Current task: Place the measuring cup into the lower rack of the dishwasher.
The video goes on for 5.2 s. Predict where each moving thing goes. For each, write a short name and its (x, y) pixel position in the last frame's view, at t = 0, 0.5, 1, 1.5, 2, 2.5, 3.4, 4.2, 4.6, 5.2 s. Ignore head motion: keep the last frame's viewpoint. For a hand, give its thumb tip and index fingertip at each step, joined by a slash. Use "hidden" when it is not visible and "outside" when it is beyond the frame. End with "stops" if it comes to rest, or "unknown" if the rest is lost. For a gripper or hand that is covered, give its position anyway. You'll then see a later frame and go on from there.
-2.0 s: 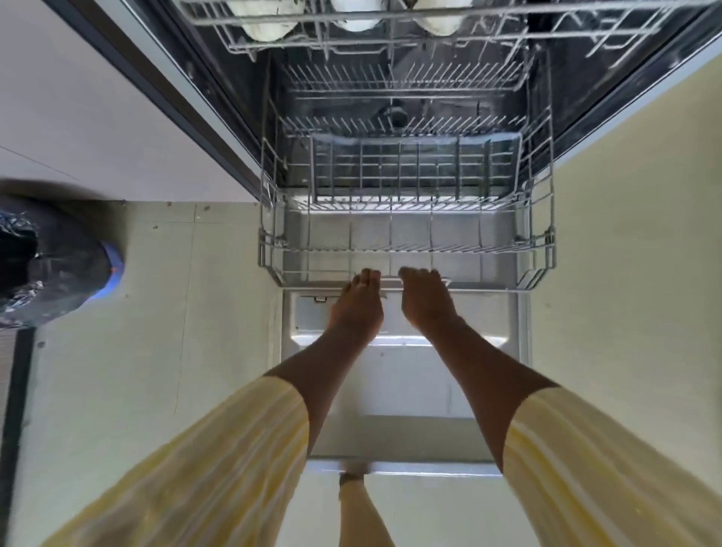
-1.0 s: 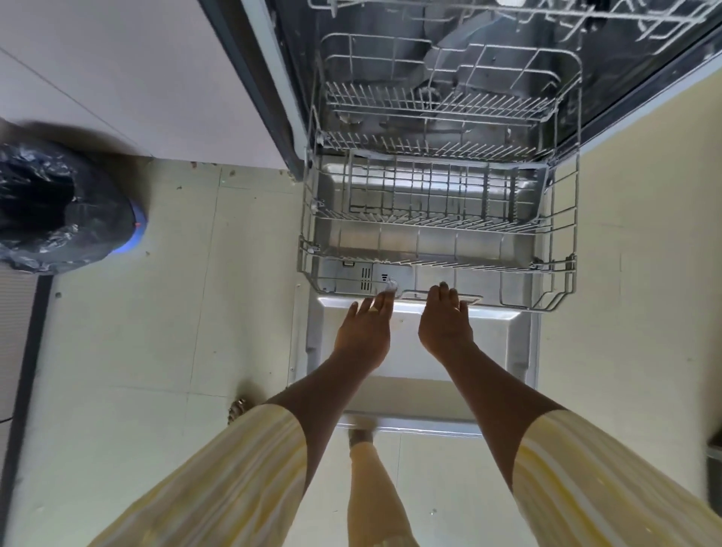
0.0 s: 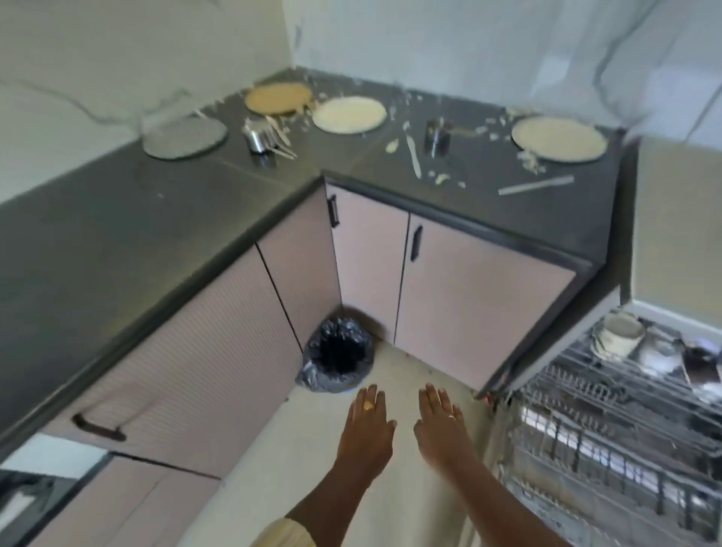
larger steel measuring cup: (258, 136) (258, 136) (258, 136) (258, 136) (257, 133) (283, 113) (372, 270) (586, 457) (628, 433) (619, 445)
smaller steel measuring cup: (438, 134) (438, 134) (438, 134) (438, 134) (438, 132) (416, 105) (433, 285) outside (656, 503) (617, 475)
left hand: (395, 457)/(379, 421) (372, 270)/(357, 243) (335, 184)/(314, 168) (273, 145)/(267, 155) (285, 144)/(269, 154) (297, 133)/(294, 145) (376, 304)/(371, 302) (553, 482)/(546, 473) (594, 443)/(598, 428) (575, 440)/(577, 434)
right hand: (420, 412)/(426, 379) (400, 281)/(404, 252) (380, 194)/(385, 176) (434, 141)/(437, 143) (457, 136)/(456, 138) (421, 119)/(418, 123) (446, 303)/(440, 309) outside (612, 500)/(616, 499) (583, 463)/(581, 461)

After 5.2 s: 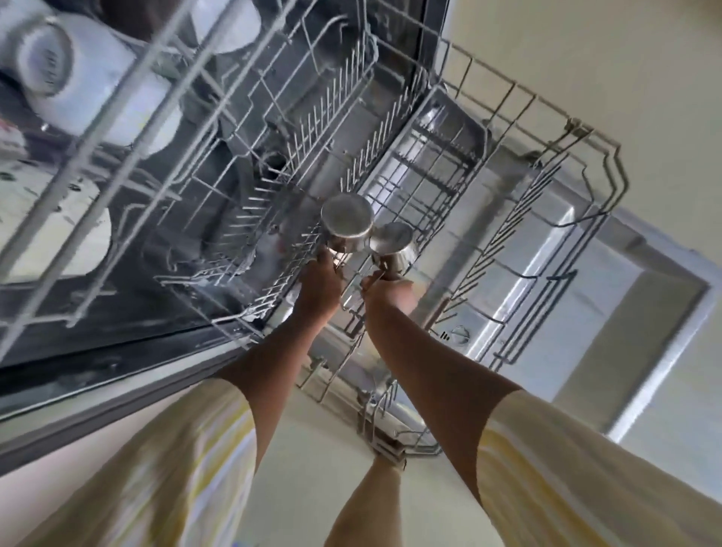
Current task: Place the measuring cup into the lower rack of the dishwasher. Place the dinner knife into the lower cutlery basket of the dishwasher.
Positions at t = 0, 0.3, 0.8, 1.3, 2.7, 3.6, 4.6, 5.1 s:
larger steel measuring cup: (346, 221) (350, 221) (356, 234) (389, 257) (387, 273) stops
smaller steel measuring cup: (393, 245) (391, 250) (402, 253) (436, 274) (435, 300) (439, 326) stops
left hand: (333, 269)/(324, 256) (332, 264)/(322, 254) (343, 273)/(337, 272) (374, 294)/(372, 290) (374, 327)/(371, 304) outside unknown
right hand: (368, 278)/(366, 277) (369, 283)/(377, 269) (397, 297)/(404, 289) (424, 320)/(417, 314) (432, 338)/(423, 339) outside unknown

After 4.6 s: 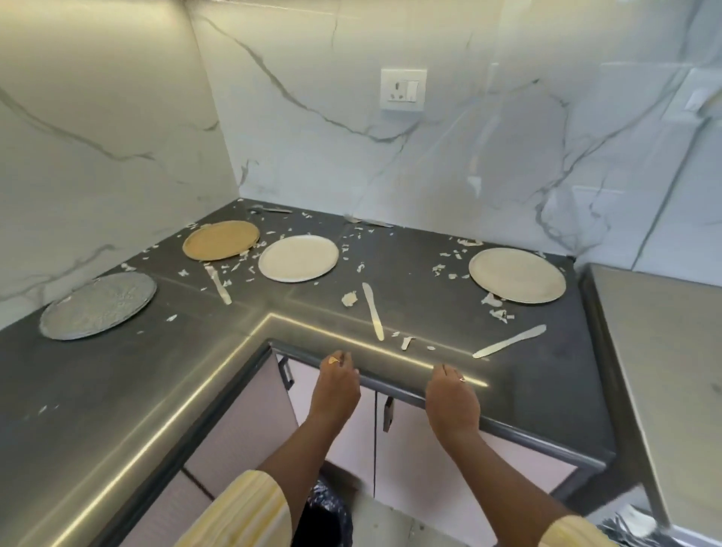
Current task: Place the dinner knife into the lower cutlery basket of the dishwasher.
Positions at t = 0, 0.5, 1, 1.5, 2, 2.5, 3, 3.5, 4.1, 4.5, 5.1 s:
dinner knife with reddish handle tip: (373, 311) (374, 309) (367, 312) (362, 314) (392, 295) (415, 343) outside outside outside outside hidden
plain steel dinner knife: (510, 341) (509, 340) (508, 346) (508, 350) (509, 350) (526, 351) (645, 545) outside outside outside outside
left hand: (352, 367)/(346, 355) (376, 309)/(366, 314) (367, 310)/(363, 309) (364, 307)/(356, 303) (391, 294)/(394, 295) (417, 352)/(422, 332) outside outside outside outside outside
right hand: (439, 412)/(435, 397) (500, 339)/(507, 348) (512, 340)/(512, 348) (508, 342)/(508, 344) (509, 343)/(508, 347) (534, 366)/(532, 369) outside outside outside outside outside

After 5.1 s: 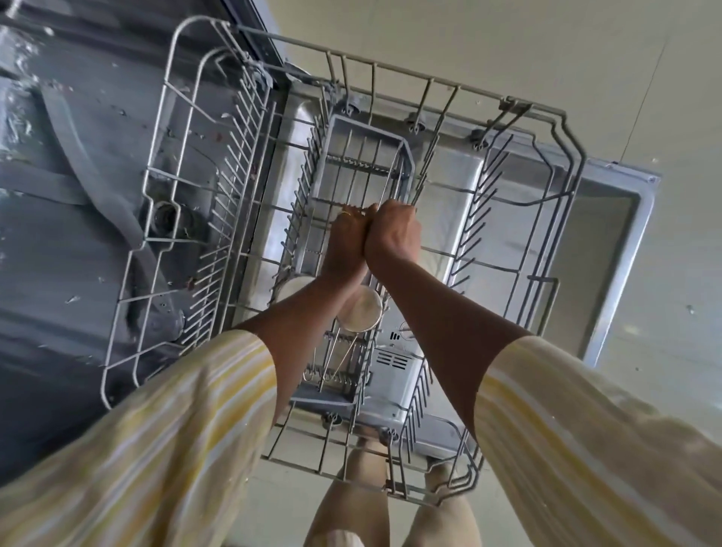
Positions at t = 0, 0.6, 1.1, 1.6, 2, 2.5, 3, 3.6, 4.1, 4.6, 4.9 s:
plain steel dinner knife: (394, 192) (389, 214) (389, 214) hidden hidden hidden hidden hidden hidden hidden hidden
left hand: (366, 223)/(379, 236) (351, 217)/(351, 222) (345, 286)/(342, 267) outside outside unknown
right hand: (389, 208)/(373, 220) (389, 225)/(370, 248) (385, 327)/(379, 291) outside/(335, 525) outside unknown

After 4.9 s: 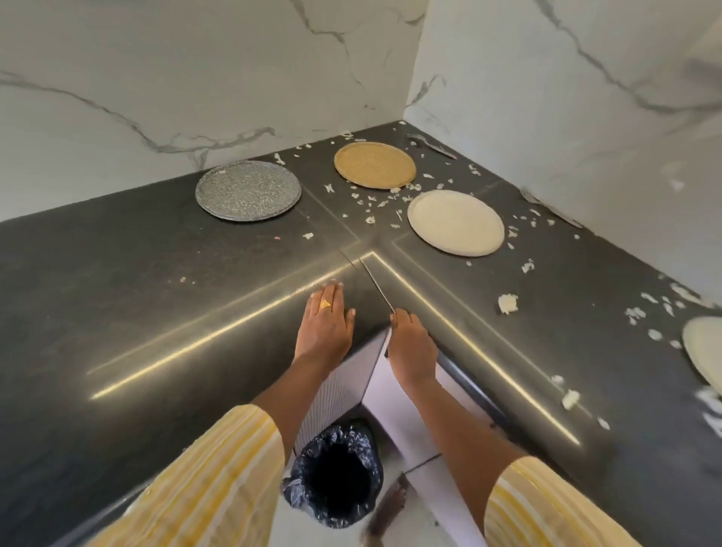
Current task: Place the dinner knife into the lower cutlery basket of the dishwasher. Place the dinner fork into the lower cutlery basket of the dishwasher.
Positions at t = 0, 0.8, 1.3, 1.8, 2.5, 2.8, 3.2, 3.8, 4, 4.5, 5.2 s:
steel dinner knife: (380, 290) outside outside outside outside outside outside hidden hidden hidden hidden
left hand: (350, 306)/(337, 279) outside outside outside outside outside outside outside outside outside (456, 352)/(444, 314)
right hand: (400, 319)/(397, 318) outside outside outside outside outside outside outside outside outside (496, 397)/(507, 365)

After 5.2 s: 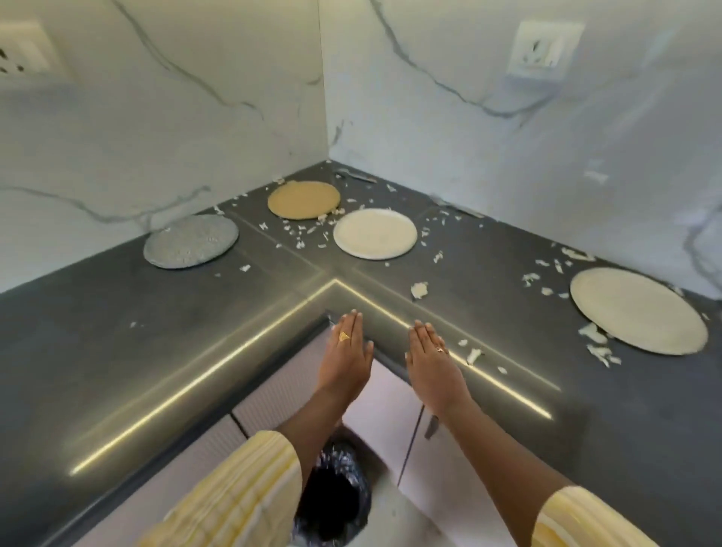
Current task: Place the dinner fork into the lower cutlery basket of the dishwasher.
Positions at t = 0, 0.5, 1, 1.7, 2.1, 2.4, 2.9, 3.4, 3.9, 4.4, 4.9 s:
dinner fork with reddish handle tip: (357, 176) (357, 176) (357, 176) (358, 174) (356, 175) (355, 177) (352, 180) (347, 221) (380, 348) outside outside
plain steel dinner fork: (457, 206) (457, 206) (450, 200) (432, 197) (433, 196) (432, 194) (424, 188) (393, 200) (421, 319) outside outside
left hand: (367, 340)/(354, 311) (360, 235)/(349, 217) (357, 191)/(350, 182) (355, 176)/(347, 177) unknown
right hand: (413, 373)/(418, 343) (442, 251)/(446, 243) (460, 209)/(460, 207) (432, 198)/(430, 195) (434, 198)/(431, 194) (433, 198)/(430, 193) (429, 195)/(423, 189) (397, 215)/(396, 207) (424, 356)/(424, 320) outside outside

